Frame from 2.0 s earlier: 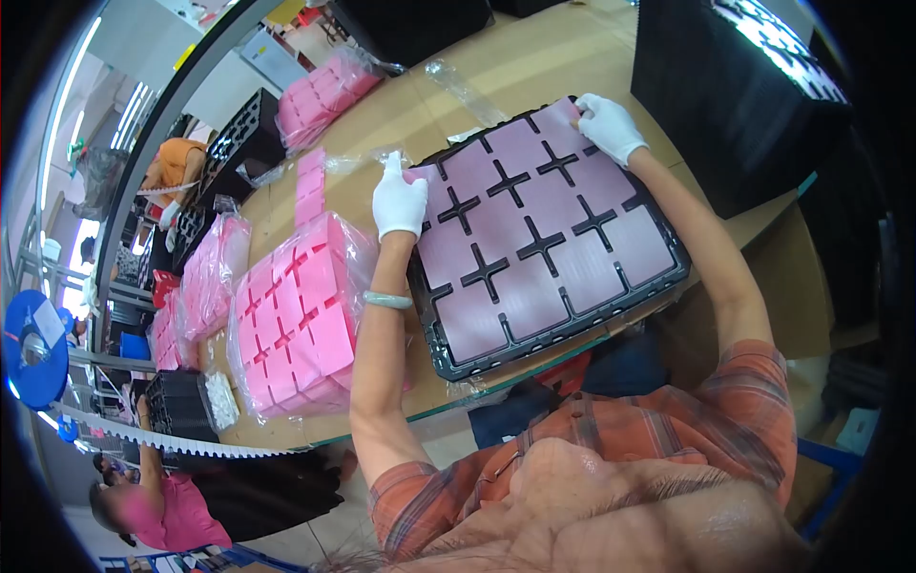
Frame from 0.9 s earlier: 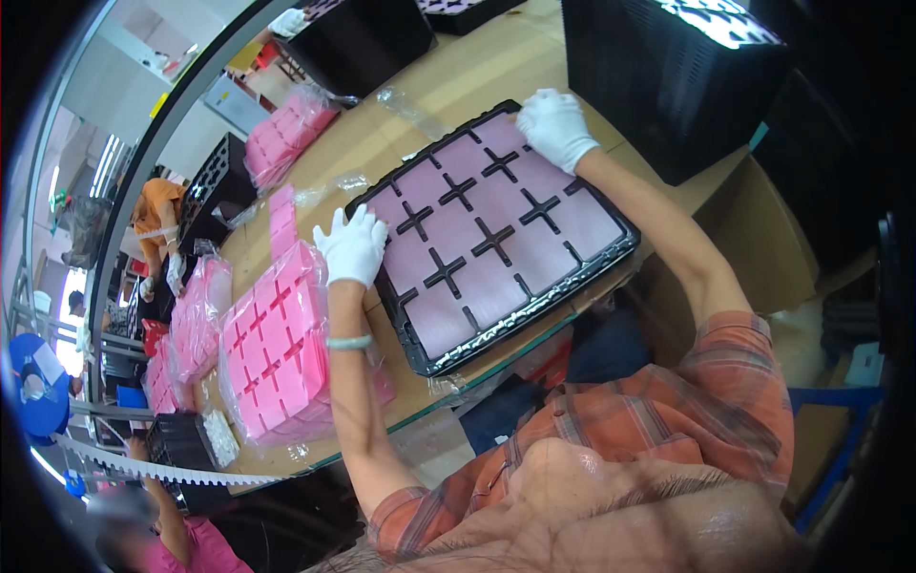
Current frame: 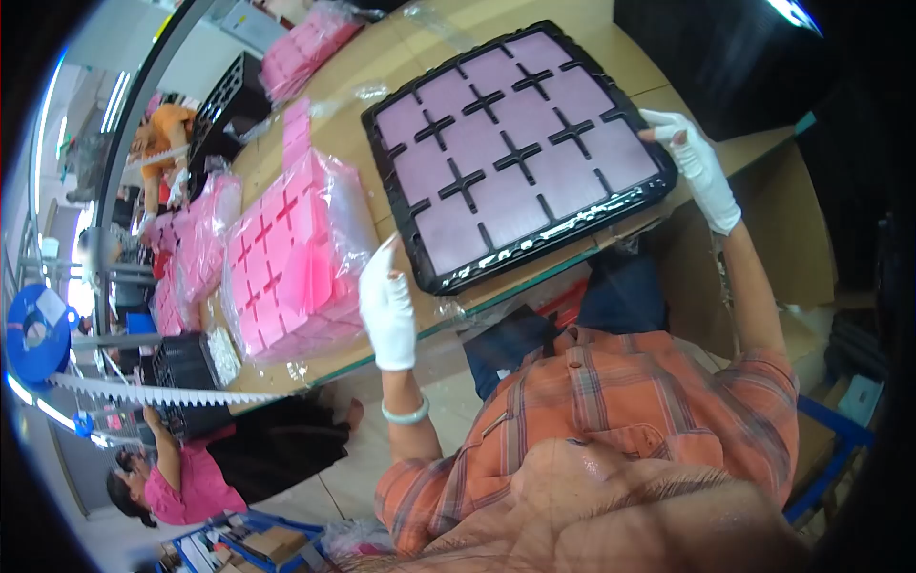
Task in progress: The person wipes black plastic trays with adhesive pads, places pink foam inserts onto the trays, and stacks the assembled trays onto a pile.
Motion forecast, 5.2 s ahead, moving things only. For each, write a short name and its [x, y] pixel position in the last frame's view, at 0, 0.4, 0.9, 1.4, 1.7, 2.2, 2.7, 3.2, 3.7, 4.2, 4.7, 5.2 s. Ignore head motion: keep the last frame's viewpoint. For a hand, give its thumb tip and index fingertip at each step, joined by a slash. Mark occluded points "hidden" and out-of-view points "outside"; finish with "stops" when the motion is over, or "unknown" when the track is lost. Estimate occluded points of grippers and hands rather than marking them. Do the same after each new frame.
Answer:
black plastic tray: [512, 150] [534, 147] [556, 150] outside hidden hidden hidden hidden hidden hidden outside outside
pink foam insert: [510, 148] [525, 144] [539, 145] hidden hidden hidden hidden hidden hidden hidden hidden hidden
white strip of adhesive pads: [179, 397] [179, 397] [179, 397] [179, 397] [179, 397] [179, 397] [179, 397] [179, 397] [235, 408] [220, 406] [231, 399] [236, 396]
small white adhesive pad: hidden hidden hidden hidden hidden hidden hidden hidden hidden hidden [438, 261] [442, 237]
left hand: [407, 268]/[405, 246] [413, 283]/[402, 264] [411, 283]/[401, 255] [655, 36]/outside outside [769, 11]/[762, 17] [572, 391]/[584, 350] [412, 388]/[420, 391] [434, 346]/[435, 342] [380, 382]/[375, 379] [421, 344]/[410, 338] [405, 337]/[401, 325]
right hand: [659, 145]/[645, 135] [684, 167]/[678, 164] [688, 160]/[680, 157] unknown

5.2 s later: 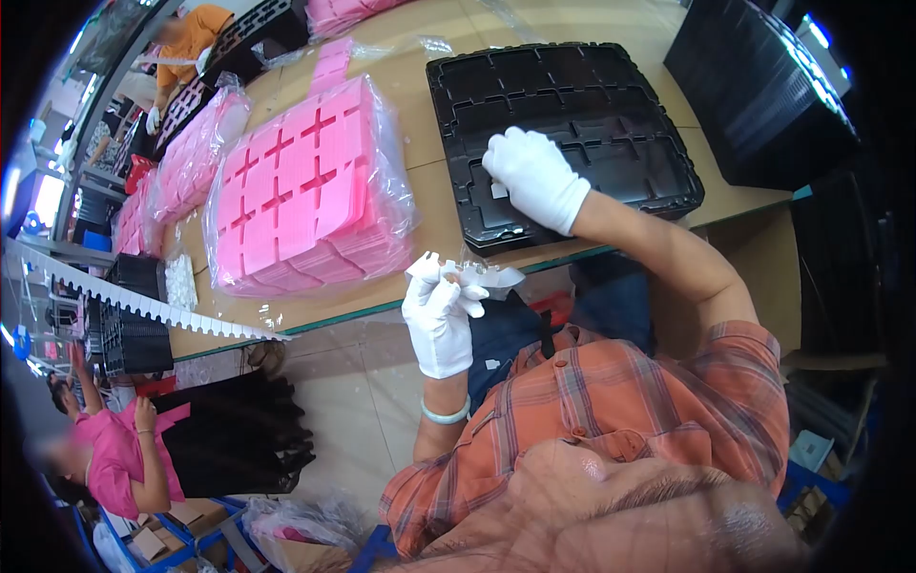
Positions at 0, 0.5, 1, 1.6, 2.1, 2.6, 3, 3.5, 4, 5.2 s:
white strip of adhesive pads: [200, 324] [202, 325] [196, 315] [204, 322] [187, 302] [179, 290] [172, 297] [215, 302] [249, 311] [241, 304]
small white adhesive pad: [498, 189] [498, 190] [584, 237] hidden hidden hidden hidden hidden hidden hidden
small white adhesive pad: hidden hidden hidden [556, 253] [477, 95] [465, 82] [485, 104] hidden hidden hidden
left hand: [448, 279]/[444, 266] [454, 286]/[448, 266] [462, 274]/[461, 264] [514, 251]/[506, 235] [446, 243]/[446, 233] [428, 238]/[431, 227] [448, 246]/[447, 229] [573, 232]/[573, 230] [587, 248]/[594, 250] [589, 248]/[587, 251]
right hand: [502, 177]/[502, 172] [502, 176]/[503, 174] [596, 225]/[604, 222] [567, 243]/[561, 236] [483, 87]/[487, 85] [467, 72]/[470, 68] [492, 98]/[493, 95] [745, 214]/[744, 200] [626, 275]/[627, 271] [679, 187]/[682, 185]

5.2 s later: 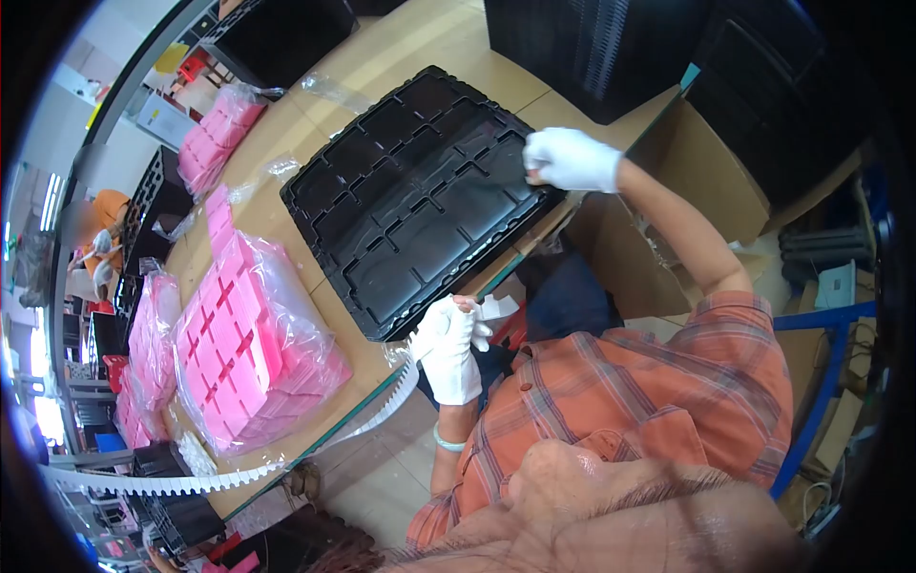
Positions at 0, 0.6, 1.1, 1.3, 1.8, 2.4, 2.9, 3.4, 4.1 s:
pink foam insert: hidden hidden hidden hidden hidden [219, 352] [219, 352] [226, 344] [205, 325]
white strip of adhesive pads: [215, 483] [212, 483] [201, 485] [197, 481] [202, 479] [173, 495] stops
small white adhesive pad: hidden [481, 300] [450, 140] [429, 90] [430, 90] hidden hidden hidden hidden
left hand: [461, 302]/[466, 301] [461, 302]/[459, 306] [444, 314]/[447, 313] [421, 316]/[423, 312] [411, 328]/[415, 324] [419, 482]/[420, 474] [227, 331]/[224, 323] [214, 319]/[214, 316] [228, 362]/[207, 364]
right hand: [539, 175]/[542, 170] [490, 289]/[486, 283] [454, 134]/[456, 134] [431, 85]/[436, 84] [432, 83]/[433, 80] [646, 113]/[641, 101] [486, 188]/[492, 207] [284, 285]/[306, 299] [231, 249]/[235, 254]

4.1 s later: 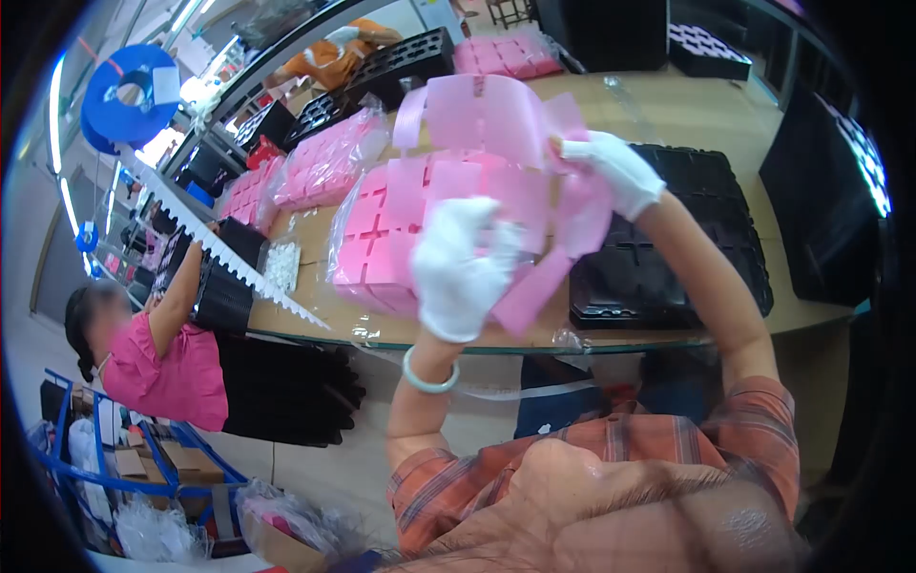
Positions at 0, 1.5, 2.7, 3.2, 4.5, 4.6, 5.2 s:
pink foam insert: [494, 179] [661, 225] [663, 231] [667, 232] [667, 232] [667, 232] [662, 226]
left hand: [503, 222]/[485, 206] [585, 167]/[580, 167] [607, 181]/[596, 162] [619, 231]/[610, 213] [575, 295]/[562, 271] [578, 294]/[563, 269] [578, 295]/[570, 265]
right hand: [556, 151]/[550, 157] [715, 171]/[715, 171] [709, 183]/[714, 172] [749, 233]/[748, 224] [748, 272]/[772, 255] [733, 264]/[750, 239] [739, 243]/[744, 233]

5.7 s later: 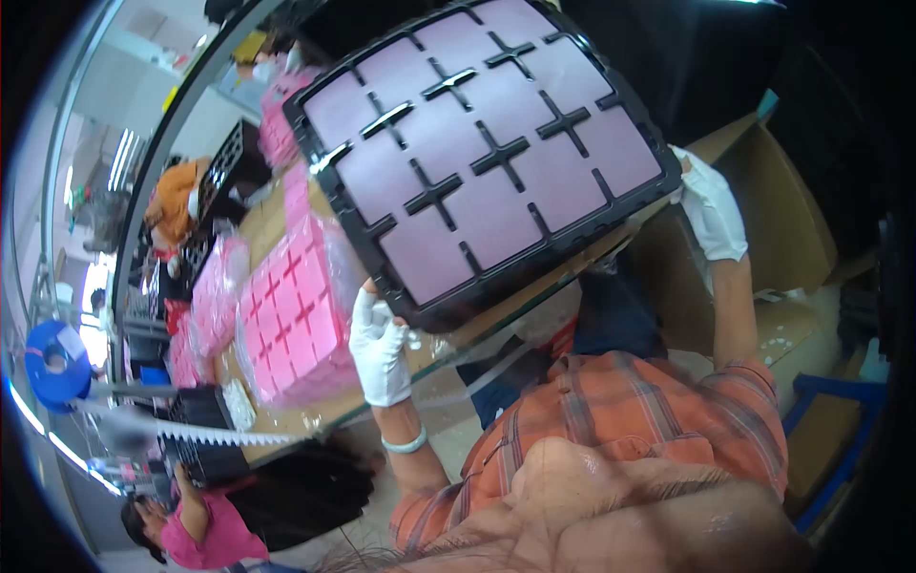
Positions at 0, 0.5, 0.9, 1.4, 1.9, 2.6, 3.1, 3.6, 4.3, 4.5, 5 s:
black plastic tray: [479, 148] outside outside stops
pink foam insert: [479, 143] outside outside stops
white strip of adhesive pads: [215, 435] [215, 435] [215, 435] [215, 435] [215, 435] [243, 452] [238, 459] [237, 441] [242, 427] stops
small white adhesive pad: hidden hidden hidden hidden hidden hidden hidden hidden [426, 279] [427, 279] [455, 323]
left hand: [406, 316]/[371, 277] [603, 9]/outside outside [711, 35]/[670, 28] [412, 445]/[417, 448] [416, 416]/[416, 412] [470, 394]/[472, 392] [418, 354]/[416, 351] [404, 362]/[401, 360] stops

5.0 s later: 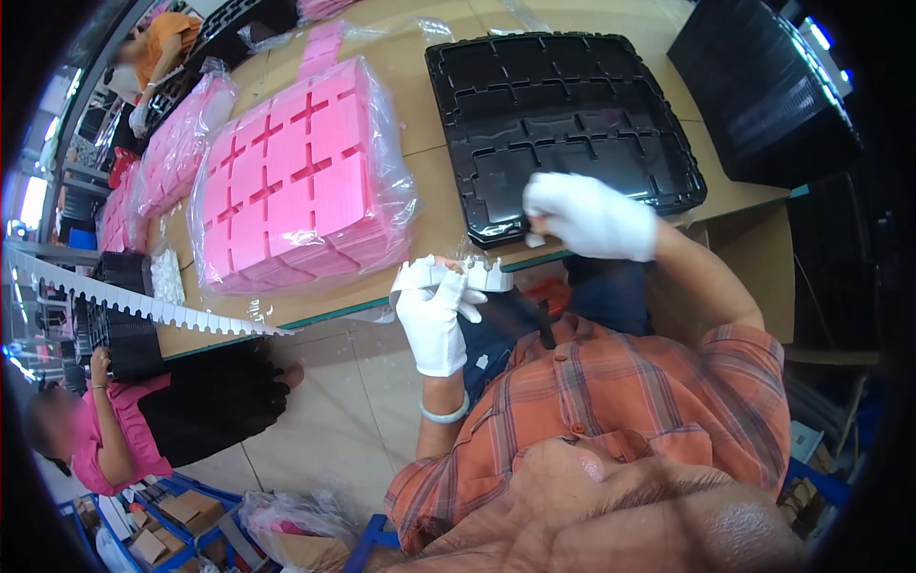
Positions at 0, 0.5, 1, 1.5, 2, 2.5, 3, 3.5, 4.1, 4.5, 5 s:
white strip of adhesive pads: [208, 321] [200, 319] [190, 313] [182, 312] [177, 319] [198, 330] [206, 323] [213, 321] [321, 297] [380, 265] [377, 174]
small white adhesive pad: hidden hidden hidden hidden hidden [568, 228] [660, 232] [679, 148] [750, 233] hidden hidden
left hand: [457, 268]/[450, 263] [518, 248]/[511, 242] [510, 250]/[511, 256] [440, 219]/[440, 225] [457, 234]/[459, 243] [548, 223]/[544, 230] [588, 251]/[586, 252] [587, 236]/[585, 242] [646, 214]/[642, 212] [687, 170]/[681, 171] [659, 148]/[658, 144]
right hand: [551, 220]/[550, 218] [624, 239]/[612, 211] [535, 233]/[536, 227] [469, 57]/[471, 59] [474, 74]/[478, 73] [588, 228]/[581, 220] [665, 233]/[670, 224] [681, 152]/[683, 153] [759, 227]/[770, 214] [705, 209]/[708, 204] [683, 164]/[681, 164]

